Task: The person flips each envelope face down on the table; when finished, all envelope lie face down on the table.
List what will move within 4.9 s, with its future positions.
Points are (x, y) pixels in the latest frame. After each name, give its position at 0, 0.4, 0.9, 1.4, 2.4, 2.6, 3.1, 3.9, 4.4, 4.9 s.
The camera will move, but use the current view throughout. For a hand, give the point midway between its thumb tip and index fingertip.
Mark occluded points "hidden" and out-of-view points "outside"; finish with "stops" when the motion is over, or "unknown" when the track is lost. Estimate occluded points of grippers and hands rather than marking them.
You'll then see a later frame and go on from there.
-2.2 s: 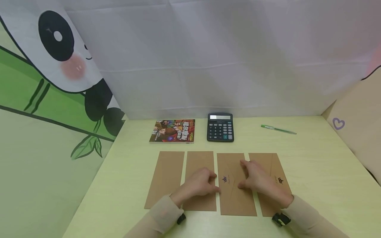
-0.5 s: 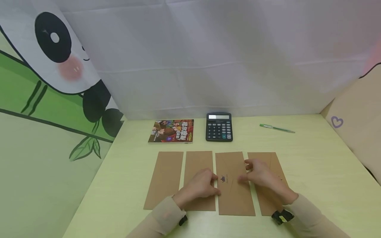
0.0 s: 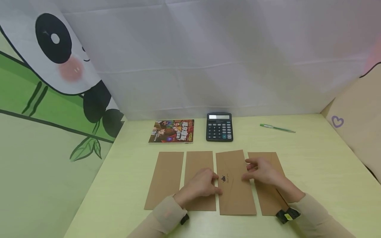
brown paper envelope: (235, 182) (238, 182) (239, 181) (238, 179) (234, 179) (233, 179) (232, 178) (230, 176) stops
left hand: (214, 188) (218, 188) (227, 181) (227, 176) (227, 174) (228, 174) (228, 171) (227, 168) (225, 167) (221, 167)
right hand: (238, 169) (240, 163) (242, 159) (236, 162) (228, 172) stops

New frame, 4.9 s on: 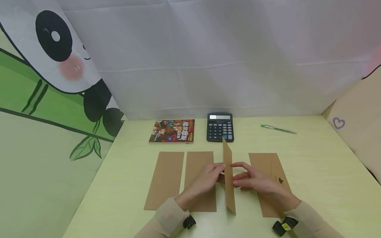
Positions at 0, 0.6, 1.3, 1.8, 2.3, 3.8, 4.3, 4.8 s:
left hand: (222, 168) (219, 162) (213, 164) (212, 166) (212, 171) (214, 179) (213, 183) (212, 183)
right hand: (227, 173) (229, 172) (231, 173) (233, 173) (235, 174) stops

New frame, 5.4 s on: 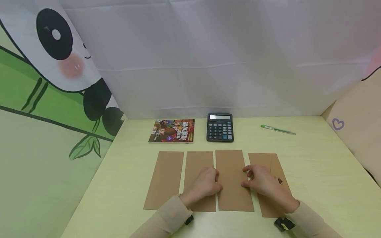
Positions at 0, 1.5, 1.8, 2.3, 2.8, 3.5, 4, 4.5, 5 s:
left hand: (212, 185) (240, 181) (245, 183) (247, 187) (247, 186) (244, 184) (248, 187) (252, 186) (255, 184)
right hand: (236, 177) (273, 172) (274, 173) (275, 172) (277, 171) (277, 172) (276, 169) (278, 166) (277, 166)

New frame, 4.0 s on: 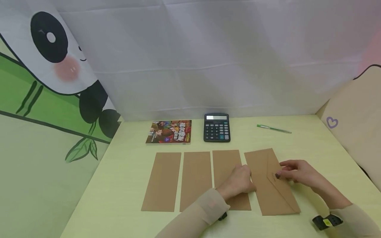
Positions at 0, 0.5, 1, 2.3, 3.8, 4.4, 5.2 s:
brown paper envelope: (270, 181) (268, 180) (269, 179) (266, 177) (264, 174) stops
left hand: (245, 186) (249, 185) (252, 183) (255, 176) (259, 167) (258, 167) (255, 164)

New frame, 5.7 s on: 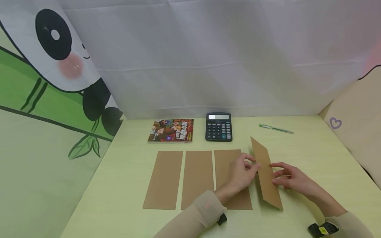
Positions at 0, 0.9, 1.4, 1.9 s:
left hand: (252, 162) (248, 169) (247, 177) (245, 184)

